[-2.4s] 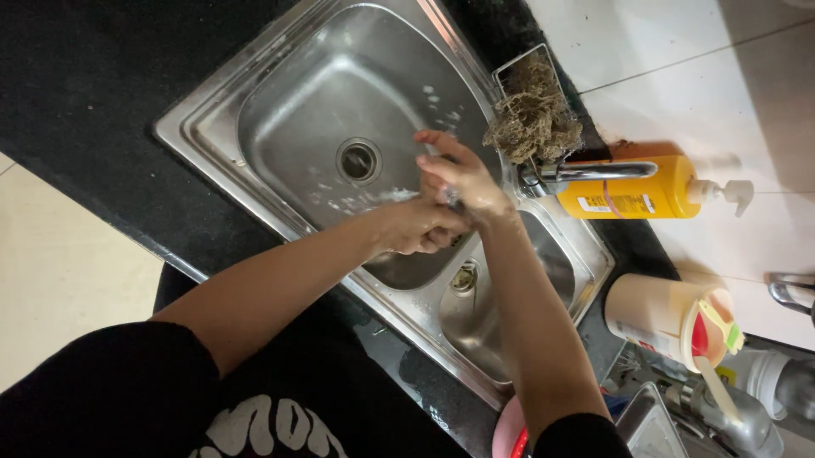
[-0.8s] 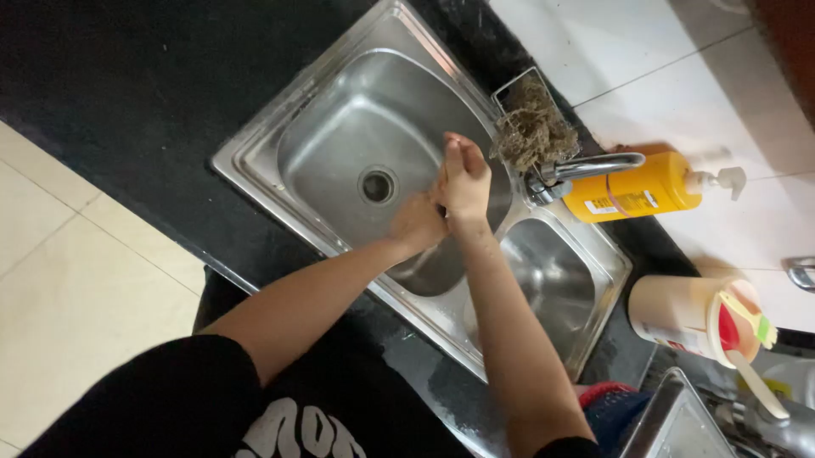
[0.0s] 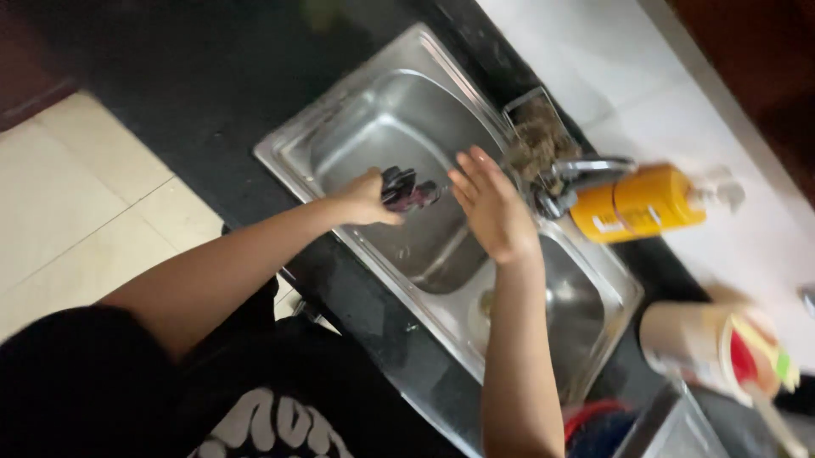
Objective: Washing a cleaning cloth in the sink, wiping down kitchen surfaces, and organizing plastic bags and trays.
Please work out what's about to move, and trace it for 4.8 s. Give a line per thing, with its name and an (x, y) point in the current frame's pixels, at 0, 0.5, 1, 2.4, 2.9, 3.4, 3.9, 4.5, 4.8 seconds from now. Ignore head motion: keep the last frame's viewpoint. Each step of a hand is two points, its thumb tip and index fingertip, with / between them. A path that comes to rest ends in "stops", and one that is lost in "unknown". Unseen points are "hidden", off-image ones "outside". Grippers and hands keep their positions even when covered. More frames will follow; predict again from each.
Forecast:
dark striped cleaning cloth: (407, 191) (192, 214) outside hidden hidden hidden hidden hidden hidden
left hand: (400, 224)/(389, 186) (197, 244)/(157, 212) outside unknown
right hand: (494, 171)/(473, 155) (255, 197)/(247, 190) outside unknown

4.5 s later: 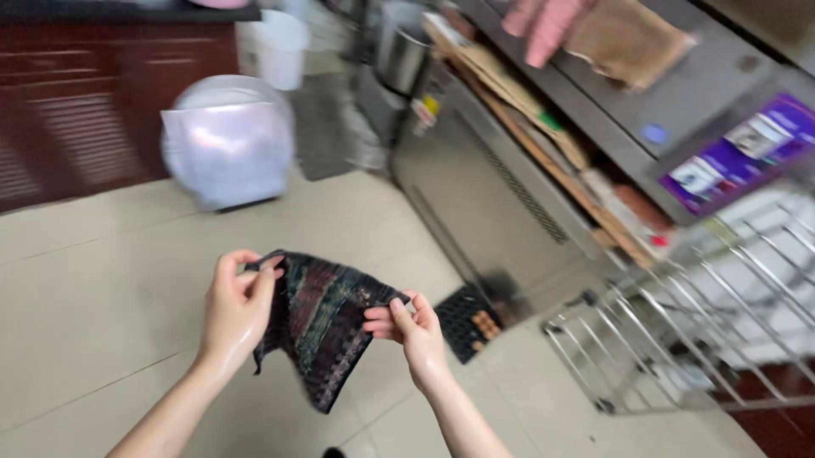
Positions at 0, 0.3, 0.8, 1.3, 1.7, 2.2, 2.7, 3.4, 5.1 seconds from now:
dark striped cleaning cloth: (325, 321) (454, 233) (443, 66) outside outside outside outside outside hidden
pink towel: (541, 23) (541, 23) (541, 23) (541, 23) (565, 13) (586, 10) outside outside (468, 110)
brown towel: (627, 41) (627, 41) (627, 41) (627, 41) (627, 41) (635, 15) outside outside hidden
left hand: (266, 275)/(255, 265) (417, 206)/(412, 199) (475, 99)/(459, 42) outside outside outside outside outside unknown
right hand: (395, 300)/(389, 301) (506, 242)/(501, 242) (497, 107)/(498, 107) outside outside outside outside outside (466, 116)/(468, 117)

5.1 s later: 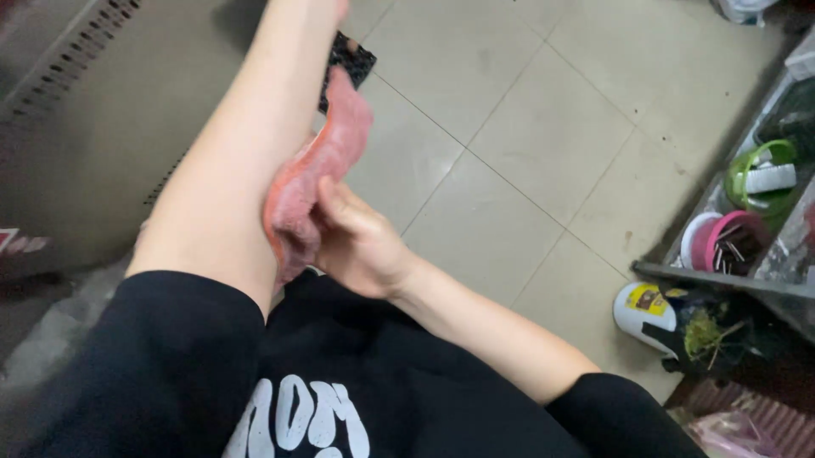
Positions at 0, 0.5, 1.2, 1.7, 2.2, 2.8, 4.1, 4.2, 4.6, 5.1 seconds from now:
pink towel: (312, 172) (466, 126) (466, 83) (483, 119) (595, 172) (698, 168) outside outside outside outside
right hand: (335, 172)/(288, 166) (513, 60)/(489, 51) (564, 71)/(540, 46) (498, 104)/(486, 77) (668, 167)/(668, 130) (757, 151)/(747, 119) outside outside outside outside

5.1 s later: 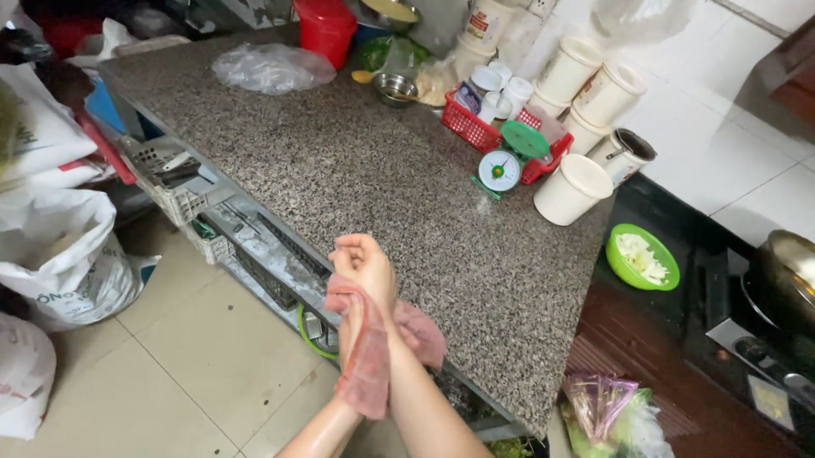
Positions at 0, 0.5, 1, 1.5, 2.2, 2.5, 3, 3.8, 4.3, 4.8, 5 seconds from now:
pink towel: (376, 343) (306, 197) (333, 79) (335, 92) (342, 101) (341, 105) (343, 111) (344, 90) (330, 84) (348, 94) hidden
small plastic bag with yellow filling: (386, 64) (386, 64) (386, 64) (386, 64) (388, 68) (453, 47) (561, 98) (498, 97) (498, 97) hidden hidden
large clear plastic bag: (273, 67) (273, 67) (273, 67) (273, 67) (273, 67) (273, 67) (273, 67) (280, 70) (382, 78) (409, 212) (441, 259)
left hand: (358, 296)/(381, 296) (331, 181)/(340, 198) (335, 106)/(336, 91) (349, 126)/(350, 113) (356, 130)/(355, 122) (350, 138)/(350, 126) (345, 139)/(346, 125) (353, 127)/(358, 113) (354, 119)/(354, 110) (413, 194)/(423, 200) (440, 248)/(456, 254)
right hand: (338, 254)/(341, 247) (345, 191)/(335, 186) (394, 154)/(388, 155) (378, 127)/(377, 127) (375, 85)/(377, 79) (438, 49)/(449, 46) (554, 93)/(559, 95) (304, 74)/(320, 70) (394, 117)/(400, 114) (354, 221)/(364, 226) (406, 330)/(426, 338)

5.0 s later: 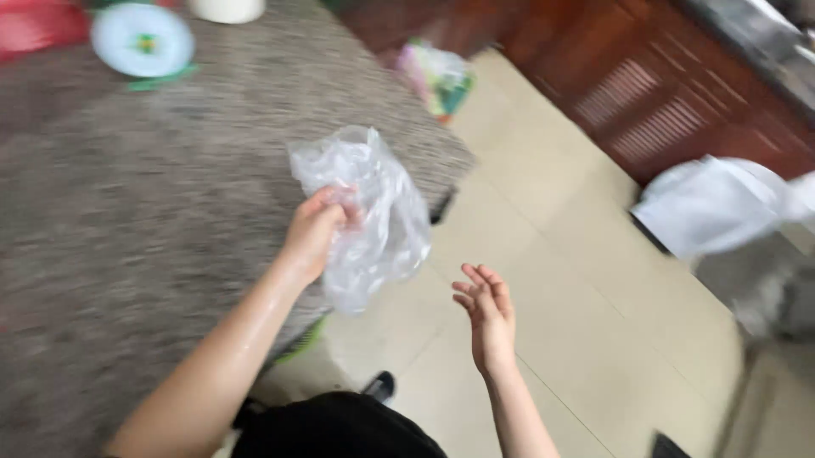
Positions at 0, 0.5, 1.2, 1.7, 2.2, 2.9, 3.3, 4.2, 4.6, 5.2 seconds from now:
large clear plastic bag: (363, 216) (579, 250) (656, 199) (676, 165) (658, 42) (497, 73) (483, 78) (461, 101) (458, 101) (478, 95)
left hand: (343, 212)/(353, 192) (578, 197)/(588, 212) (645, 152)/(627, 147) (657, 115)/(657, 108) (612, 25)/(601, 44) (499, 26)/(509, 41) (503, 30)/(506, 54) (467, 110)/(462, 122) (475, 98)/(472, 108) (471, 85)/(471, 90)
right hand: (466, 290)/(467, 266) (647, 290)/(657, 295) (747, 230)/(750, 228) (757, 190)/(756, 173) (726, 95)/(742, 85) (543, 91)/(526, 101) (502, 36)/(487, 45) (477, 42)/(468, 53) (478, 44)/(465, 43) (479, 21)/(471, 21)

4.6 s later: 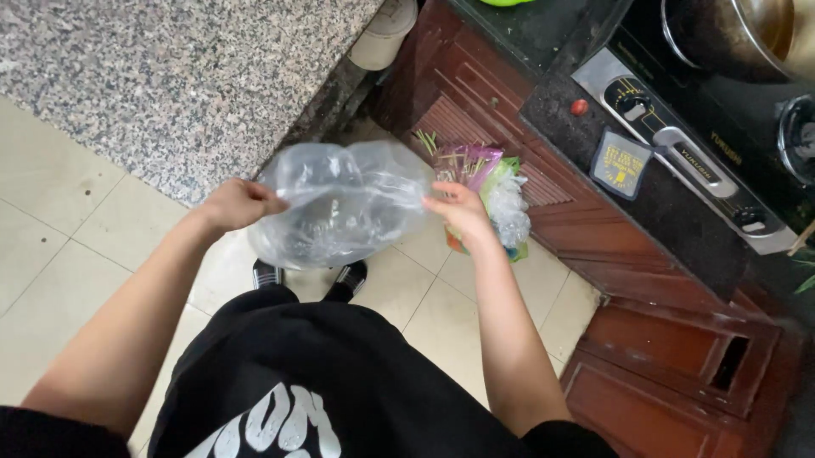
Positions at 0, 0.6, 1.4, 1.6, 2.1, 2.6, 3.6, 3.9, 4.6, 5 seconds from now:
large clear plastic bag: (341, 204) (334, 219) (339, 180) (340, 175) (347, 164) (354, 139) (471, 139) (433, 176) (359, 180) (338, 188)
left hand: (292, 202)/(288, 208) (270, 174)/(274, 180) (252, 144)/(257, 148) (252, 138)/(256, 143) (252, 127)/(259, 132) (225, 72)/(242, 77) (343, 175)/(347, 184) (311, 154)/(352, 158) (306, 147)/(356, 134) (304, 151)/(353, 136)
right hand: (426, 203)/(430, 188) (428, 177)/(434, 169) (442, 170)/(448, 148) (438, 161)/(444, 142) (465, 145)/(470, 128) (493, 125)/(484, 98) (650, 94)/(650, 80) (616, 130)/(605, 115) (367, 200)/(373, 195) (347, 201)/(352, 189)

